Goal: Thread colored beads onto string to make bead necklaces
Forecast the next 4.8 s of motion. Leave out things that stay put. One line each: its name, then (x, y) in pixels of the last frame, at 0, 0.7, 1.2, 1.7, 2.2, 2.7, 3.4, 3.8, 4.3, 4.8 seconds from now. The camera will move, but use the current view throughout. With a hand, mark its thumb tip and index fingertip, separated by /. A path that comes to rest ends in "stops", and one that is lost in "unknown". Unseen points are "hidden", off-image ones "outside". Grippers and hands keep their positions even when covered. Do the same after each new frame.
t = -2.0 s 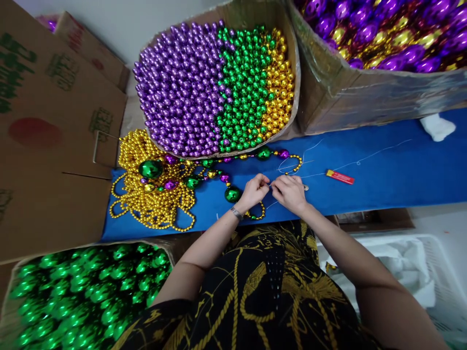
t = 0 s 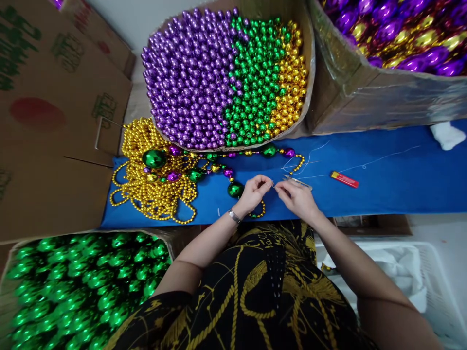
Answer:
left hand: (275, 182)/(271, 185) (276, 187)/(273, 187) (276, 185)/(272, 184) (273, 183)/(269, 182) (276, 186)/(273, 184) (277, 187)/(273, 186) (277, 189)/(273, 191) (279, 191)/(274, 192) (278, 186)/(274, 187) (277, 185)/(272, 186)

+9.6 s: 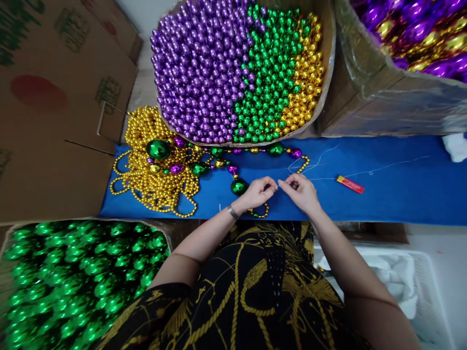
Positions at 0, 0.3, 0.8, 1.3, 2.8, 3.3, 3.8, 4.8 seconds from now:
red lighter with yellow top: (351, 185) (351, 185) (351, 185) (352, 184) (303, 184) (301, 186) (365, 184) (408, 195)
left hand: (275, 188)/(275, 190) (279, 190)/(278, 189) (281, 185)/(279, 182) (288, 185)/(283, 183) (285, 189)/(283, 186) (284, 194)/(282, 190) (279, 188)/(271, 193) (287, 183)/(281, 183)
right hand: (278, 182)/(283, 186) (281, 180)/(284, 185) (277, 185)/(277, 192) (346, 183)/(344, 180) (288, 180)/(289, 183) (279, 185)/(279, 181) (343, 182)/(344, 176) (324, 170)/(321, 170)

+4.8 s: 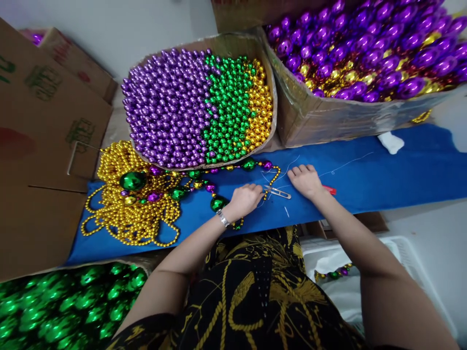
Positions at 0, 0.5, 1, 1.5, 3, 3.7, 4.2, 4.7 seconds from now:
long beading needle with white thread: hidden hidden hidden hidden (294, 167) (289, 168) (307, 150) (332, 126)
left hand: (263, 194)/(258, 194) (273, 175)/(268, 172) (271, 173)/(268, 170) (268, 170)/(268, 172) (269, 192)/(270, 185) (266, 189)/(270, 187) (267, 173)/(267, 174) (258, 179)/(263, 176)
right hand: (294, 176)/(293, 177) (297, 178)/(295, 179) (297, 180)/(295, 181) (298, 180)/(295, 180) (315, 177)/(312, 175) (300, 163)/(298, 162) (315, 155)/(307, 158) (324, 149)/(318, 150)

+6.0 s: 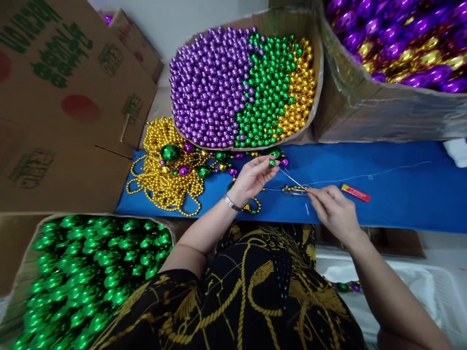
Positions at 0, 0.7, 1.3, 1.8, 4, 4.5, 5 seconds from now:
green, purple and gold bead necklace: (235, 174) (236, 174) (236, 173) (234, 174) hidden hidden (272, 204)
long beading needle with white thread: (292, 179) (294, 180) (313, 169) hidden (339, 165) (339, 165) hidden
left hand: (270, 161)/(273, 159) (274, 160)/(271, 160) (315, 175)/(317, 175) (308, 177)/(308, 181) unknown
right hand: (311, 197)/(304, 192) (310, 196)/(304, 191) (326, 169)/(322, 171) unknown

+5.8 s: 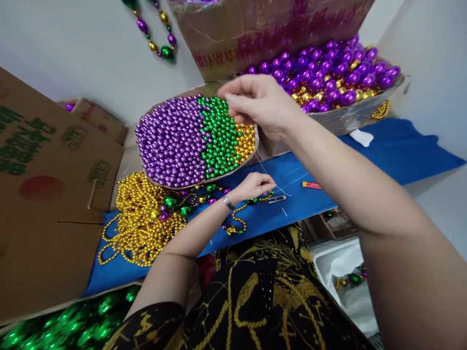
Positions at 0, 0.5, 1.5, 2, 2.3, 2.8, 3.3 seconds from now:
left hand: (276, 186)/(274, 190) (267, 175)/(265, 178) (256, 177)/(258, 178) (257, 179)/(264, 182) (256, 180)/(260, 178) (238, 179)/(237, 185) (246, 171)/(244, 177)
right hand: (219, 103)/(218, 104) (258, 164)/(258, 162) (261, 178)/(262, 182) (257, 177)/(254, 182) (257, 183)/(257, 187) (267, 179)/(271, 184) (268, 161)/(274, 169)

